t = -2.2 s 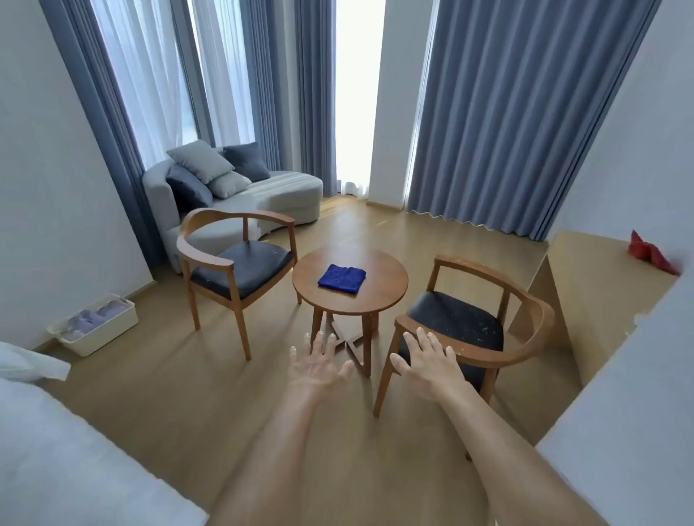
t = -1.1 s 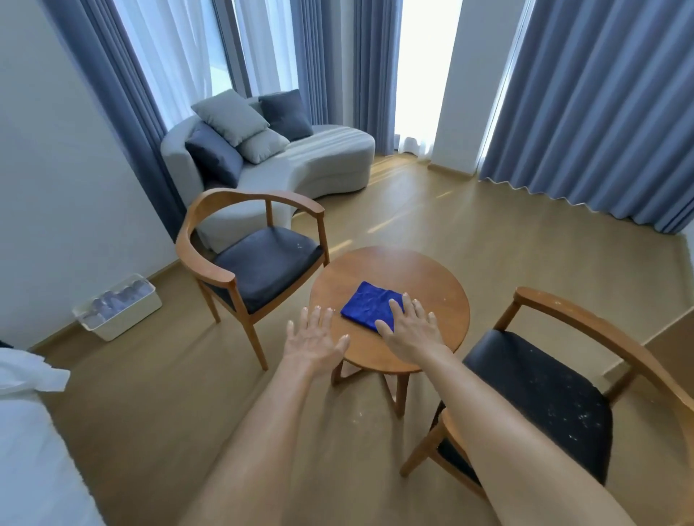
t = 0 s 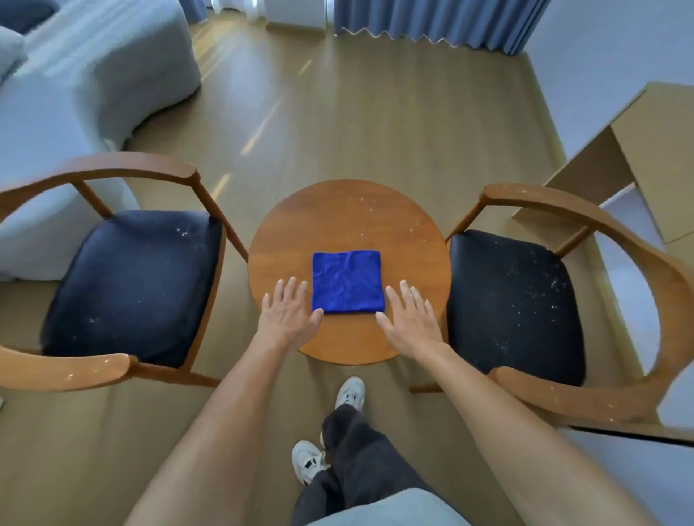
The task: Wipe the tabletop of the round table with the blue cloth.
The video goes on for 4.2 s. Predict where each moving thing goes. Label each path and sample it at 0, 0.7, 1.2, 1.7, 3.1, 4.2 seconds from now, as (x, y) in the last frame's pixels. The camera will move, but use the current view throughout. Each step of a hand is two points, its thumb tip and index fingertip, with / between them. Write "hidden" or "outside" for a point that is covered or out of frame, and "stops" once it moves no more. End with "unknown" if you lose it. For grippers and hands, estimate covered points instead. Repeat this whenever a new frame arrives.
blue cloth: (347, 282) (347, 282) (347, 282) (347, 275) (340, 269) (350, 282)
left hand: (320, 304)/(301, 276) (323, 257)/(315, 239) (321, 272)/(316, 255) (329, 261)/(332, 246) (321, 250)/(326, 240) (312, 258)/(315, 252)
right hand: (379, 309)/(390, 284) (366, 274)/(382, 265) (372, 290)/(390, 285) (365, 281)/(370, 278) (360, 265)/(354, 252) (331, 289)/(346, 269)

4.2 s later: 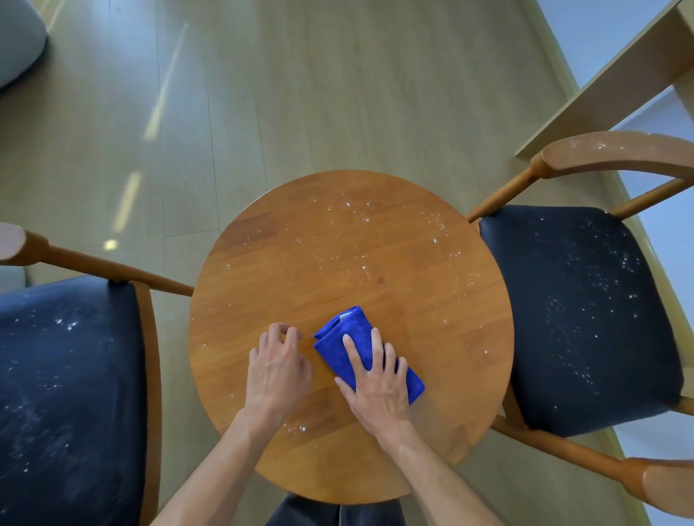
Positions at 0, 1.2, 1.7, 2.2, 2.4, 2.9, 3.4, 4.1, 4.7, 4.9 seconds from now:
blue cloth: (363, 354) (482, 326) (424, 387) (507, 298) (476, 338) (485, 330) (412, 440) (417, 427) (392, 447) (402, 441)
left hand: (298, 351)/(299, 333) (375, 372)/(345, 319) (375, 372)/(345, 318) (375, 370)/(345, 317) (375, 370)/(345, 317) (374, 370)/(344, 317) (375, 370)/(344, 317) (373, 371)/(344, 317) (427, 461)/(395, 419) (433, 453)/(424, 414)
right hand: (339, 381)/(355, 339) (460, 326)/(475, 295) (401, 400)/(412, 358) (492, 296)/(517, 273) (454, 338)/(477, 312) (470, 335)/(478, 303) (396, 464)/(398, 416) (393, 432)/(415, 397) (435, 395)/(438, 365) (440, 394)/(439, 365)

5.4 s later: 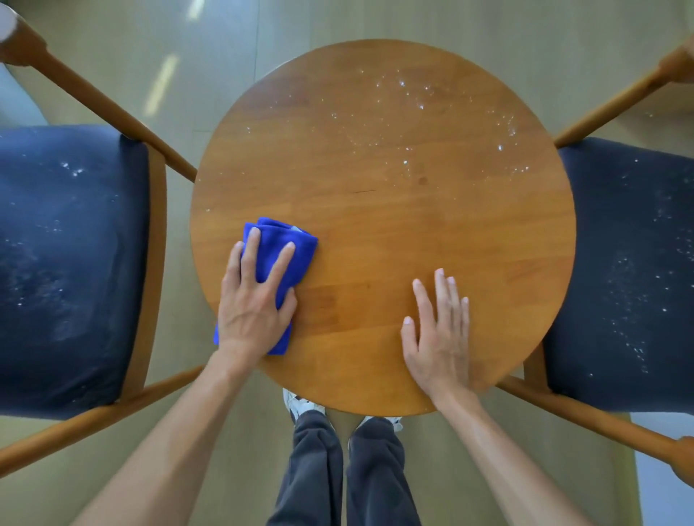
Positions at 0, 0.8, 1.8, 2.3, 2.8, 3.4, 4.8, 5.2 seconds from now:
blue cloth: (269, 282) (247, 259) (207, 212) (312, 331) (260, 233) (316, 199) (492, 196) (385, 223)
left hand: (285, 288)/(283, 249) (261, 274)/(264, 229) (221, 220)/(216, 180) (322, 361)/(345, 321) (286, 244)/(275, 202) (341, 201)/(334, 162) (307, 222)/(291, 192) (307, 222)/(290, 193)
right hand: (415, 315)/(422, 280) (394, 313)/(398, 281) (393, 315)/(397, 282) (393, 317)/(399, 282) (392, 316)/(396, 281) (394, 317)/(392, 285) (460, 171)/(501, 152) (368, 239)/(362, 204)

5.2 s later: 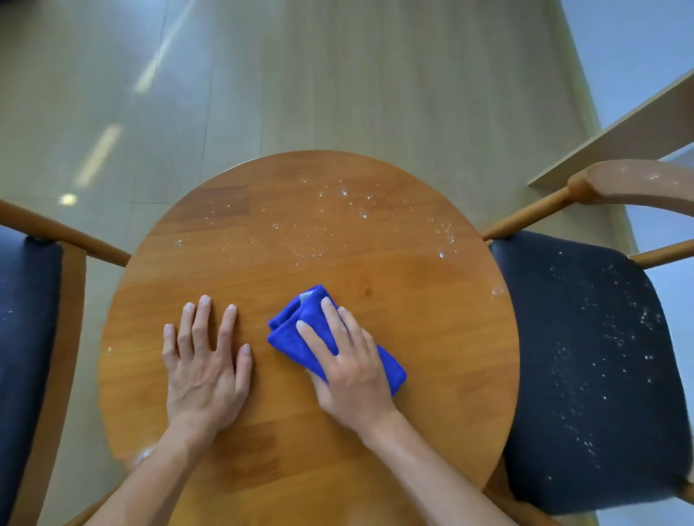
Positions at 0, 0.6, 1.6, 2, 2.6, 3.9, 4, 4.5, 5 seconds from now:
blue cloth: (331, 343) (466, 316) (285, 282) (462, 268) (297, 258) (358, 224) (293, 230) (255, 246) (310, 279)
left hand: (243, 345)/(225, 309) (245, 343)/(225, 308) (243, 344)/(225, 309) (244, 345)/(227, 308) (242, 344)/(227, 312) (246, 345)/(233, 309) (244, 345)/(230, 309) (253, 299)/(226, 264) (330, 304)/(336, 266)
right hand: (313, 361)/(305, 324) (444, 303)/(470, 282) (265, 294)/(266, 255) (444, 268)/(459, 238) (294, 286)/(279, 243) (344, 225)/(371, 195) (271, 233)/(297, 197) (373, 285)/(384, 257) (375, 285)/(387, 257)

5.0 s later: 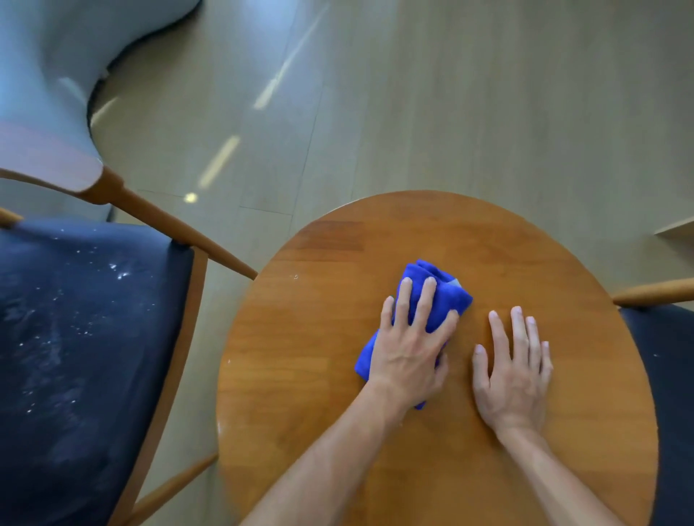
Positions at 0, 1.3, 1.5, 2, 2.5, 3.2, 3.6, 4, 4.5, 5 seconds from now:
blue cloth: (416, 328) (241, 341) (293, 378) (353, 380) (395, 461) (398, 489) (401, 511) (431, 502) outside (387, 480)
left hand: (434, 358)/(444, 319) (265, 343)/(260, 312) (321, 398)/(325, 365) (366, 408)/(380, 376) (413, 504)/(435, 469) outside (341, 521)/outside (298, 420)/(313, 423) outside (303, 427)/(307, 430)
right hand: (484, 347)/(500, 316) (481, 345)/(498, 315) (483, 345)/(499, 315) (486, 349)/(496, 316) (486, 350)/(491, 319) (463, 494)/(445, 458) (462, 516)/(459, 488) (557, 468)/(540, 457) outside (416, 523)/(398, 476)

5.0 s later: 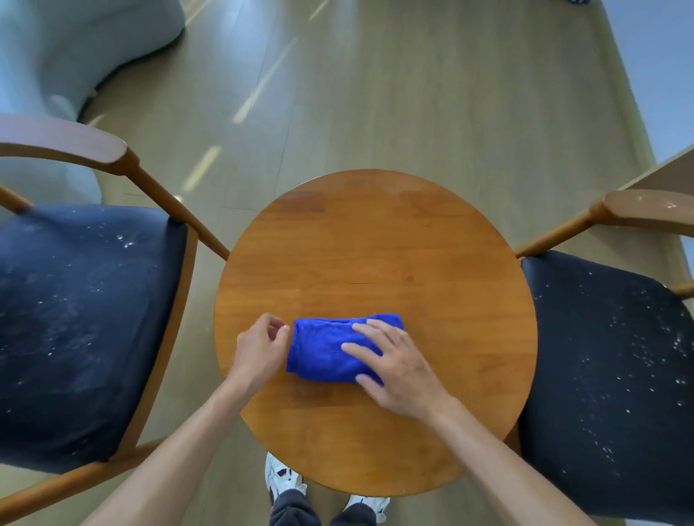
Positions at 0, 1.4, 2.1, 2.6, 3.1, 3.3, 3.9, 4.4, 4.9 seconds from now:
blue cloth: (343, 348) (426, 420) (416, 408) (392, 341) (472, 294) (463, 253) (302, 215) (497, 273) (324, 276)
left hand: (283, 325)/(286, 328) (290, 325)/(280, 294) (304, 338)/(286, 301) (311, 343)/(285, 299) (334, 288)/(304, 240) (333, 292)/(303, 243) (333, 291)/(303, 245) (333, 290)/(300, 240) (284, 271)/(277, 233)
right hand: (364, 377)/(350, 347) (403, 428)/(412, 387) (410, 421)/(400, 385) (366, 341)/(385, 307) (453, 280)/(490, 269) (451, 241)/(483, 231) (293, 225)/(283, 196) (483, 263)/(513, 254) (324, 267)/(326, 251)

